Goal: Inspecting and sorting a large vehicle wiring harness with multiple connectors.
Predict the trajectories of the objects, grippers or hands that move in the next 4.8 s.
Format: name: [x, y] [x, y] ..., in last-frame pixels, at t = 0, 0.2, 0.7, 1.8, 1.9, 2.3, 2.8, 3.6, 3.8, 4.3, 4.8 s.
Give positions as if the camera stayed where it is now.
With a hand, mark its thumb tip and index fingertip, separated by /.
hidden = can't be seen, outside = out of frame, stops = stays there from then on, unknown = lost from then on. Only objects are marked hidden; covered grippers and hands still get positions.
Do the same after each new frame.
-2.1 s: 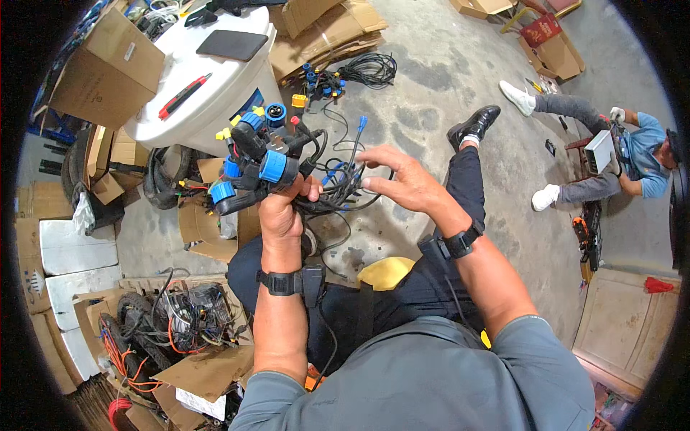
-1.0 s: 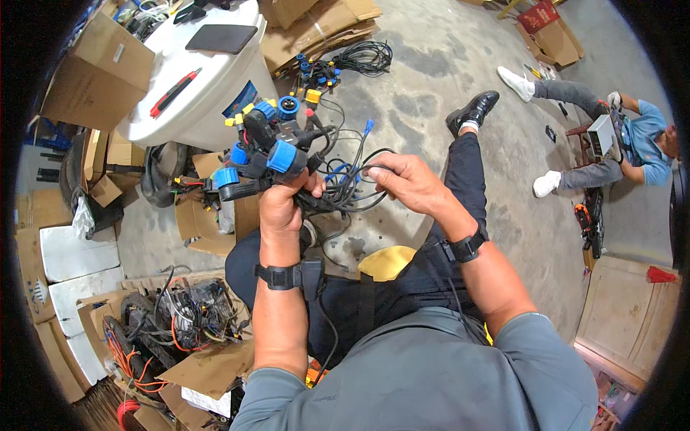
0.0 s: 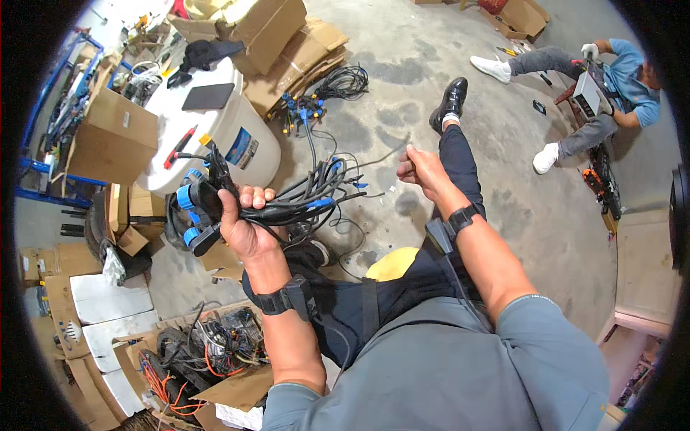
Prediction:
bundle of black cables with blue and yellow connectors: [243, 203] [225, 202] [199, 188] [239, 174] [244, 178] [259, 170] [255, 171] [247, 172] [250, 171] [249, 169] [257, 154]
single thin black cable: [367, 164] [342, 170] [342, 170] [342, 170] [342, 170] [343, 174] [360, 204] outside [480, 25] [419, 83] [337, 174]
left hand: [217, 193]/[235, 183] [199, 186]/[220, 182] [123, 172]/[163, 172] [239, 167]/[246, 171] [253, 173]/[257, 179] [264, 171]/[267, 185] [268, 167]/[269, 167] [254, 158]/[253, 157] [255, 157]/[256, 157] [259, 155]/[259, 154] [274, 155]/[272, 148]
right hand: [409, 147]/[400, 160] [409, 170]/[401, 179] [319, 208]/[321, 178] [342, 198]/[340, 188] [345, 184]/[344, 171] [352, 183]/[349, 176] [399, 272]/[399, 270] unknown

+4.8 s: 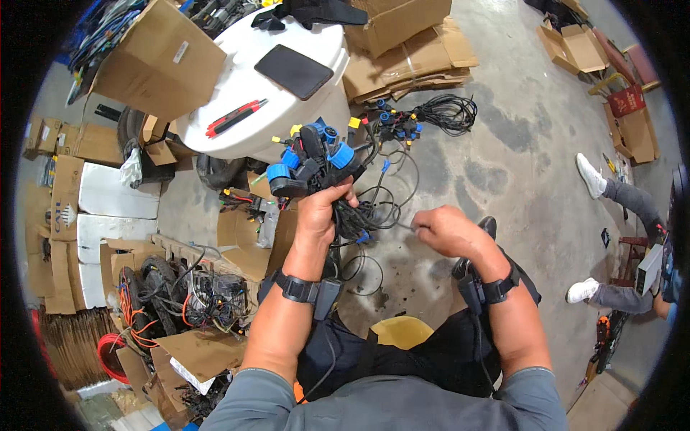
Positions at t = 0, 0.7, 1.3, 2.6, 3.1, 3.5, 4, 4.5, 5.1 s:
bundle of black cables with blue and yellow connectors: [326, 172] [313, 175] [311, 174] [356, 196] [387, 186] [389, 182] [342, 190] [349, 193] [337, 189]
single thin black cable: [397, 215] [407, 211] [398, 230] hidden hidden hidden [403, 260] stops
left hand: [345, 185]/[346, 174] [325, 164]/[327, 162] [317, 166]/[322, 164] [361, 220]/[379, 206] [389, 222]/[397, 219] [397, 221]/[396, 224] [344, 214]/[356, 210] [358, 217]/[373, 202] [335, 195]/[350, 189]
right hand: [423, 232]/[422, 230] [436, 231]/[432, 230] [428, 233]/[428, 224] [419, 209]/[421, 195] [434, 224]/[436, 215] [432, 216]/[431, 206] [427, 201]/[431, 201] [425, 218]/[429, 210] [489, 174]/[483, 158]

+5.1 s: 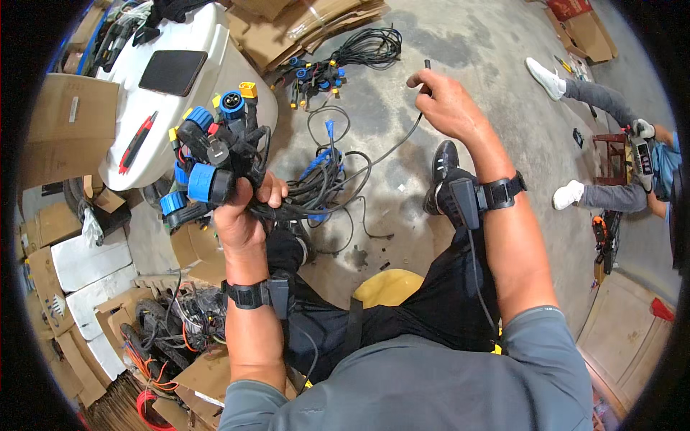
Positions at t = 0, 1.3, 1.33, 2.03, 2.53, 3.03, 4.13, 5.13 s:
bundle of black cables with blue and yellow connectors: [243, 175] [273, 152] [273, 153] [247, 162] [241, 163] [239, 165] [245, 156] [264, 151]
left hand: [240, 183]/[259, 167] [289, 147]/[291, 145] [288, 147]/[290, 145] [252, 146]/[257, 147] [232, 148]/[244, 150] [233, 146]/[244, 150] [256, 139]/[265, 149] [281, 143]/[291, 147]
right hand: [426, 96]/[414, 80] [326, 142]/[324, 128] [326, 140]/[325, 127] [360, 105]/[355, 77] [362, 118]/[354, 95] [333, 171]/[325, 121] [310, 192]/[306, 170] [316, 212]/[309, 183]

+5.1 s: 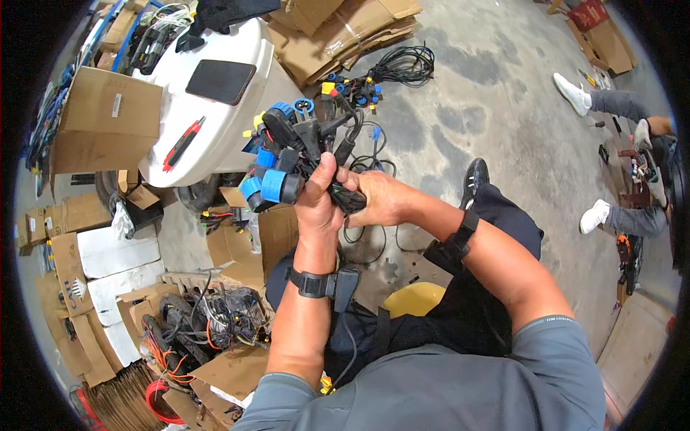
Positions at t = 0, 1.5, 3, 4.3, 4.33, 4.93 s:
bundle of black cables with blue and yellow connectors: [307, 162] [344, 164] [195, 288] [171, 354] [168, 349] [172, 305]
left hand: [326, 155]/[334, 159] [383, 185]/[372, 157] [155, 289]/[166, 278] [113, 343]/[137, 359] [111, 338]/[133, 353] [123, 287]/[144, 302]
right hand: [353, 222]/[347, 194] [399, 127]/[384, 112] [387, 177]/[380, 153] [363, 268]/[367, 260] [362, 273]/[367, 264] [334, 358]/[339, 343]

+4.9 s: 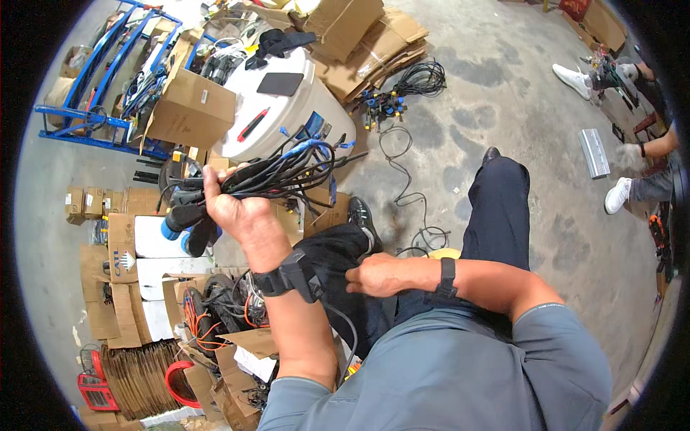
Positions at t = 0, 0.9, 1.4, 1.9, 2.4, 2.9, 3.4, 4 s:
bundle of black cables with blue and yellow connectors: [232, 189] [292, 186] [288, 186] [292, 192] [269, 246] [271, 161] [289, 168] [308, 178]
left hand: [204, 168]/[214, 180] [324, 193]/[324, 192] [320, 195]/[321, 191] [303, 209]/[305, 194] [211, 263]/[222, 228] [263, 144]/[282, 159] [330, 167]/[335, 153] [341, 181]/[348, 178]
right hand: [350, 290]/[358, 283] [349, 137]/[352, 131] [369, 115]/[375, 107] [383, 100]/[388, 93] [382, 160]/[380, 164] [352, 277]/[340, 265] [351, 203]/[342, 208] [357, 241]/[355, 247]

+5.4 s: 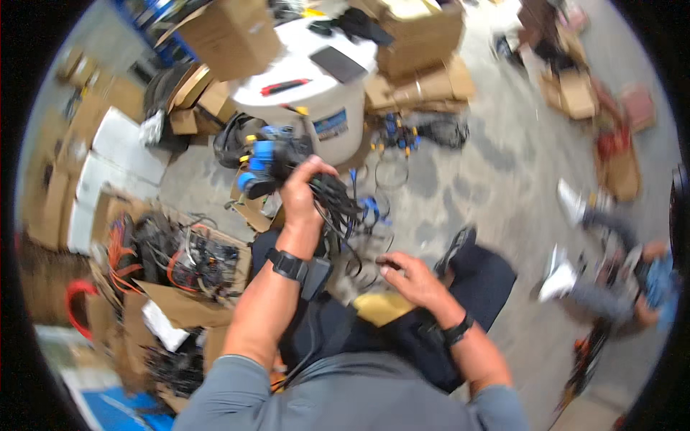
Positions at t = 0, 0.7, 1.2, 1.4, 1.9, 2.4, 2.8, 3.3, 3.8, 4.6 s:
bundle of black cables with blue and yellow connectors: [300, 172] [355, 131] [364, 129] [367, 130] [383, 140] [381, 141] [387, 145] [373, 149] [389, 144] [372, 140]
left hand: [313, 161]/[323, 169] [375, 132]/[380, 136] [383, 133]/[382, 137] [384, 133]/[384, 141] [394, 139]/[395, 145] [394, 141]/[399, 138] [395, 142]/[406, 142] [377, 133]/[391, 144] [383, 144]/[398, 158] [371, 129]/[384, 140]
right hand: [382, 273]/[379, 258] [386, 190]/[384, 178] [382, 181]/[375, 179] [392, 177]/[384, 178] [414, 156]/[415, 159] [410, 154]/[413, 159] [413, 159]/[414, 163] [424, 167]/[427, 163] [437, 148]/[442, 135] [386, 183]/[396, 148]

